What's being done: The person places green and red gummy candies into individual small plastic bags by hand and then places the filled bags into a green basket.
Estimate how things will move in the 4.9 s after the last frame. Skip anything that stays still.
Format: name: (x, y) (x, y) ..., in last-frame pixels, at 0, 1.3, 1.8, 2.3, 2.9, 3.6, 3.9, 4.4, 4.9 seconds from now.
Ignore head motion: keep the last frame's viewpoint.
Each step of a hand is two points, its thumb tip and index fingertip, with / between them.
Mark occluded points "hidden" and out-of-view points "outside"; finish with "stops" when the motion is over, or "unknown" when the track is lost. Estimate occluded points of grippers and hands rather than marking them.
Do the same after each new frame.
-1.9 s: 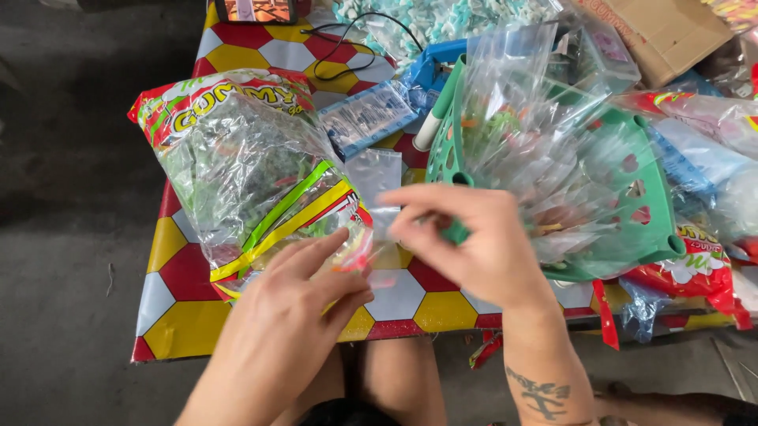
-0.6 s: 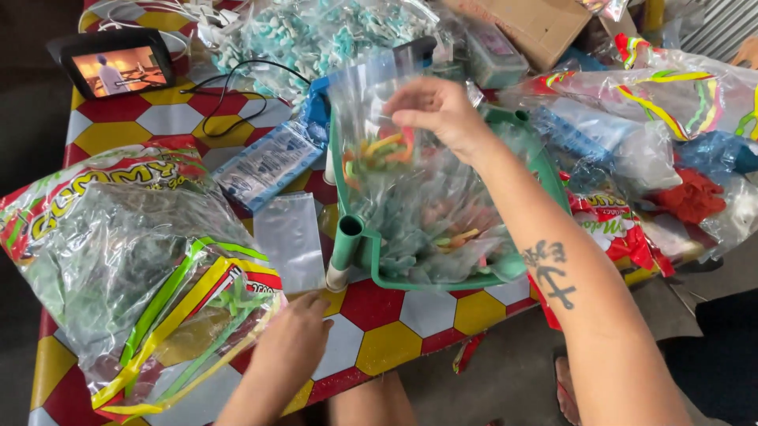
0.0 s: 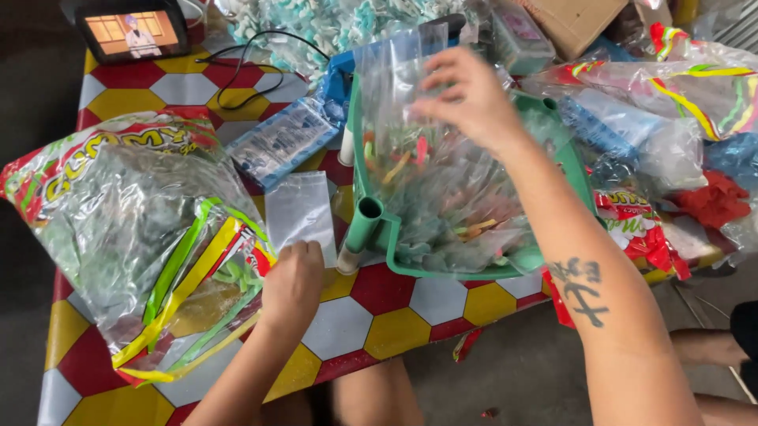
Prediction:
small clear plastic bag: (298, 219) outside outside outside outside outside outside outside (206, 416)
bunch of red and green gummies: hidden hidden hidden hidden hidden (248, 290) (252, 296) (246, 299) (234, 354)
left hand: (302, 274)/(309, 263) outside/(277, 410) outside outside outside outside outside outside (257, 410)/(252, 403)
right hand: (413, 106)/(426, 66) (295, 414)/(298, 398) outside/(242, 402) (181, 246)/(176, 176) (213, 257)/(198, 270) (261, 297)/(269, 290) (263, 289)/(249, 285) (242, 307)/(238, 300) (230, 365)/(232, 334)

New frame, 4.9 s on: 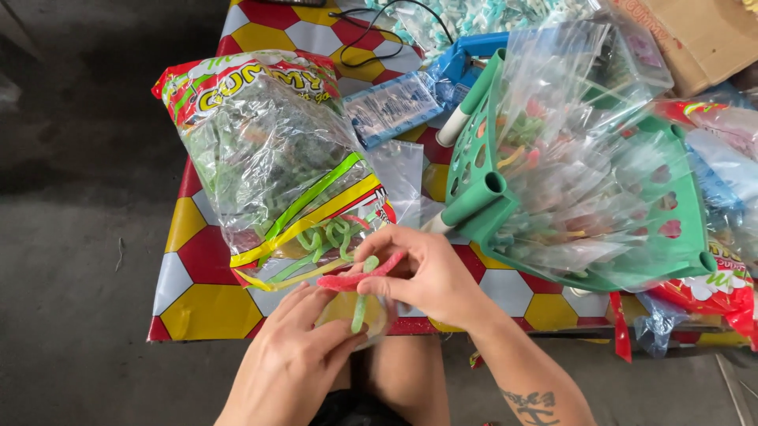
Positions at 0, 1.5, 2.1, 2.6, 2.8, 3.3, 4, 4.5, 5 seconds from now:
small clear plastic bag: (353, 319) (282, 311) (281, 301) (305, 303) (332, 297) (350, 287) (345, 286) (263, 281) (281, 276)
bunch of red and green gummies: (361, 279) (286, 323) (288, 316) hidden hidden hidden hidden hidden hidden
bunch of green gummies: (326, 239) (315, 238) (327, 234) (377, 261) (385, 288) (374, 266) (354, 275) (265, 290) (282, 280)
left hand: (365, 335)/(360, 328) (290, 356)/(296, 341) (289, 340)/(290, 332) (349, 328)/(346, 318) (362, 322)/(357, 315) (364, 316)/(368, 308) (363, 315)/(366, 303) (277, 311)/(280, 306) (287, 306)/(288, 302)
right hand: (357, 287)/(361, 262) (329, 237)/(343, 242) (344, 235)/(346, 222) (400, 276)/(395, 257) (411, 298)/(405, 275) (394, 273)/(389, 256) (369, 276)/(359, 270) (328, 253)/(331, 227) (341, 227)/(339, 234)

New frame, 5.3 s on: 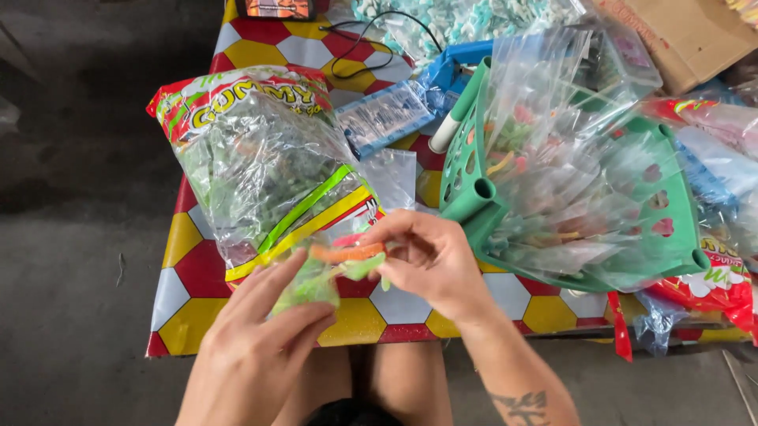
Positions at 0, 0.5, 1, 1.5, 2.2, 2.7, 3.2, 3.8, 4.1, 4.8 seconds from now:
small clear plastic bag: (306, 292) (347, 265) (451, 246) (655, 163) (604, 83) (598, 86) stops
small clear plastic bag: hidden hidden hidden hidden (385, 189) (475, 272) (366, 325) (313, 370) (145, 368) (249, 356)
bunch of red, orange and green gummies: (352, 254) (392, 263) hidden hidden hidden hidden hidden hidden hidden hidden
bunch of green gummies: hidden hidden hidden hidden (305, 246) (305, 246) (305, 246) (305, 246) (305, 248) (322, 239)
left hand: (325, 321)/(327, 312) (376, 286)/(376, 278) (462, 283)/(470, 271) (504, 227)/(512, 164) (379, 247)/(388, 245) (458, 280)/(475, 279) (376, 369)/(386, 347) (276, 381)/(298, 368) outside/(105, 409) (176, 401)/(200, 364)
right hand: (375, 263)/(358, 245) (378, 268)/(354, 242) (432, 300)/(430, 224) (592, 193)/(613, 166) (585, 100)/(594, 95) (533, 265)/(531, 170) (400, 348)/(394, 324) (347, 360)/(341, 338) (303, 269)/(305, 254) (320, 236)/(331, 230)

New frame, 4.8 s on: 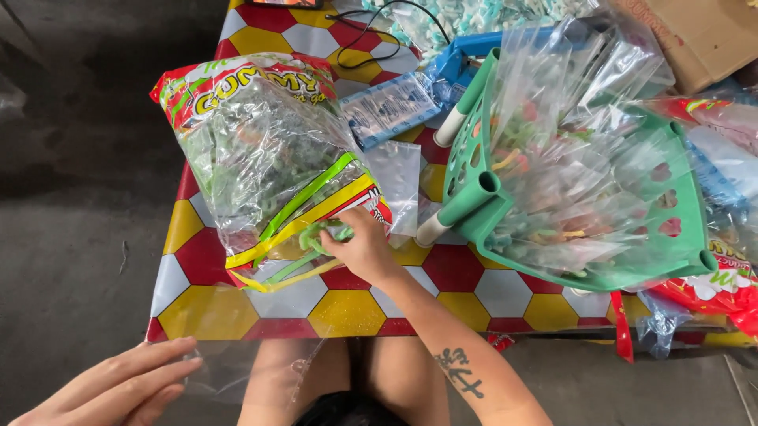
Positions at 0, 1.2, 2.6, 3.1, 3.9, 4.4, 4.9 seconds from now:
small clear plastic bag: (249, 353) (357, 294) (285, 277) (268, 277) (267, 280) (266, 281) (297, 272)
bunch of green gummies: (324, 235) (378, 271) (291, 286) (273, 287) (274, 287) (273, 289) (305, 283)
bunch of green gummies: hidden hidden hidden hidden (335, 229) (350, 229) (373, 229)
left hand: (174, 397)/(199, 360) (352, 315)/(355, 309) (278, 308)/(282, 299) (262, 309)/(269, 298) (261, 308)/(264, 299) (260, 307)/(263, 299) (294, 302)/(297, 294)
right hand: (323, 232)/(335, 226) (411, 254)/(409, 245) (352, 237)/(339, 220) (322, 199)/(317, 172) (329, 234)/(340, 221) (309, 202)/(307, 193) (388, 226)/(375, 217)

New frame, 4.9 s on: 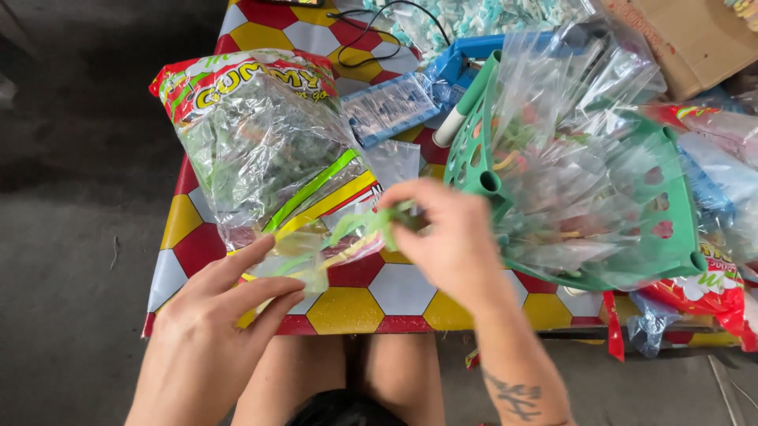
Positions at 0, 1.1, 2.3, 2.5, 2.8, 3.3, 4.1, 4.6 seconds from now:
small clear plastic bag: (296, 265) (290, 272) (275, 275) (294, 263) (339, 258) (376, 249) (669, 58) (575, 99)
bunch of green gummies: (373, 224) (293, 279) (285, 283) hidden hidden hidden hidden hidden
bunch of green gummies: hidden hidden (313, 227) (354, 230) (359, 227) hidden hidden hidden
left hand: (293, 295)/(296, 287) (278, 304)/(280, 293) (275, 304)/(275, 298) (290, 295)/(293, 286) (351, 287)/(355, 277) (375, 275)/(380, 269) (406, 257)/(417, 243) (395, 222)/(419, 200)
right hand: (387, 221)/(375, 211) (367, 243)/(347, 232) (319, 232)/(313, 233) (354, 244)/(344, 223) (370, 231)/(344, 211) (448, 250)/(441, 187) (613, 96)/(639, 64) (570, 100)/(588, 77)

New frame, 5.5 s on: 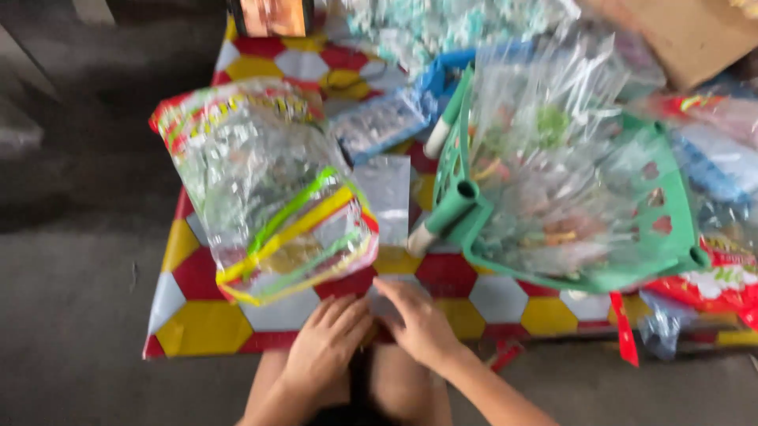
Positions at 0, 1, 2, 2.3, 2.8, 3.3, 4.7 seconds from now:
small clear plastic bag: (388, 304) (433, 345) (244, 341) (207, 340) (208, 341) (238, 352) (353, 253)
left hand: (363, 335)/(372, 313) (411, 343)/(428, 330) unknown
right hand: (384, 308)/(375, 276) (432, 341)/(438, 316) (240, 153)/(241, 119) (238, 160)/(233, 121) (327, 248)/(309, 245) (286, 236)/(282, 201) (374, 242)/(343, 209)

